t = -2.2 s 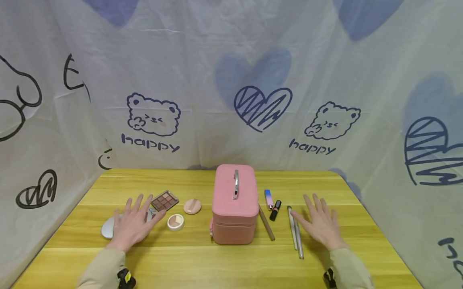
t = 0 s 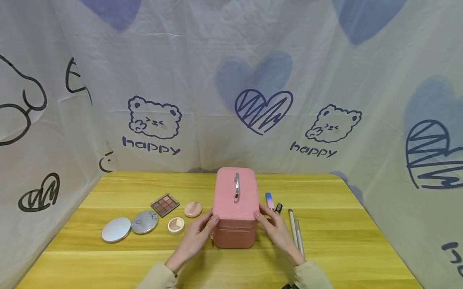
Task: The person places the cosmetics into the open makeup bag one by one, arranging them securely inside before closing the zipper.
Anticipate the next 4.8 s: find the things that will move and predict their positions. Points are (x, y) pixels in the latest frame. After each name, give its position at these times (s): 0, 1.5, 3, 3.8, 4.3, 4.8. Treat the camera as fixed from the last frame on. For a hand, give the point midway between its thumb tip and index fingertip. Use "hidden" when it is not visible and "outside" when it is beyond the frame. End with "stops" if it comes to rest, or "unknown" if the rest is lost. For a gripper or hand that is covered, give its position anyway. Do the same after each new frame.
right hand: (253, 205) (258, 203) (260, 204) (277, 197) (285, 191) (287, 187)

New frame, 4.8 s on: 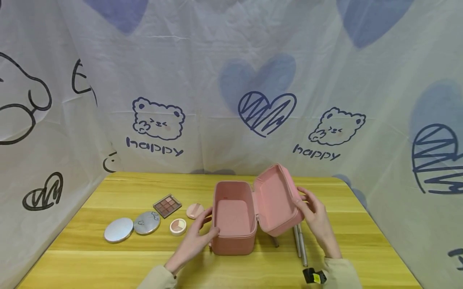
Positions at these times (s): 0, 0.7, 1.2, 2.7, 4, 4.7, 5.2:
eyeshadow palette: (167, 206) (167, 206) (167, 206) (168, 205) (193, 188) (218, 187) (231, 193)
left hand: (216, 212) (216, 213) (204, 207) (166, 206) (190, 188) (212, 186) (225, 194)

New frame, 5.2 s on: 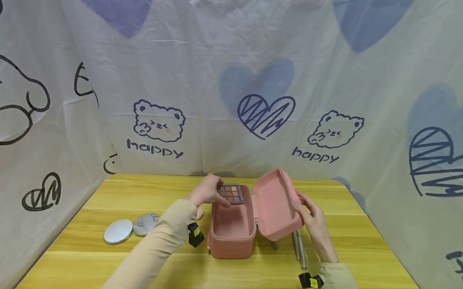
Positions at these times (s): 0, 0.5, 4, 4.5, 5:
eyeshadow palette: (230, 194) (235, 202) (236, 213) stops
left hand: (225, 195) (232, 198) (232, 200) (226, 183) (205, 189)

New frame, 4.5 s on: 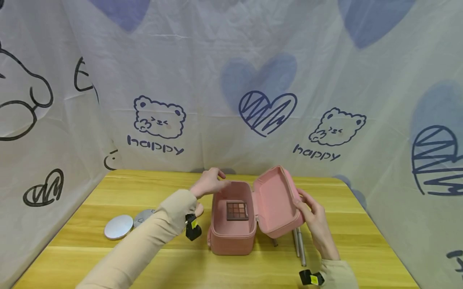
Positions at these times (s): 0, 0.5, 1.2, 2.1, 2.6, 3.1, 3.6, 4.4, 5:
patterned silver round compact: (145, 218) (145, 218) (145, 218) (148, 220) (148, 220) (150, 218) (154, 213) (180, 196) (210, 185)
left hand: (226, 181) (205, 187) (155, 207) (154, 215) (155, 216) (156, 216) (161, 213) (185, 199) (211, 186)

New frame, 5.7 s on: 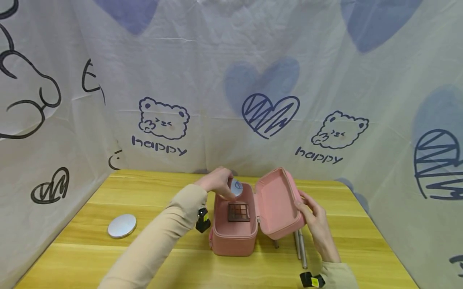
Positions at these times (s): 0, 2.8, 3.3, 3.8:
patterned silver round compact: (234, 189) hidden hidden (239, 209)

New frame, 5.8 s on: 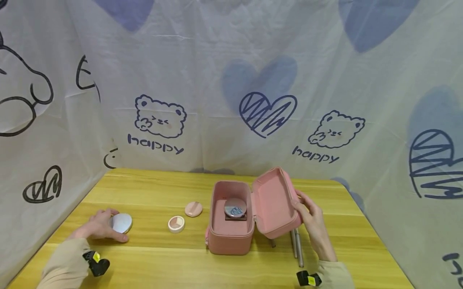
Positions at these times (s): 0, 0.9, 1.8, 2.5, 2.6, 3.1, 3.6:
plain silver round compact: (119, 224) (120, 221) (154, 201) (190, 192) (195, 191) (212, 182) (227, 186)
left hand: (128, 221) (127, 218) (159, 202) (194, 193) (198, 192) (212, 184) (226, 185)

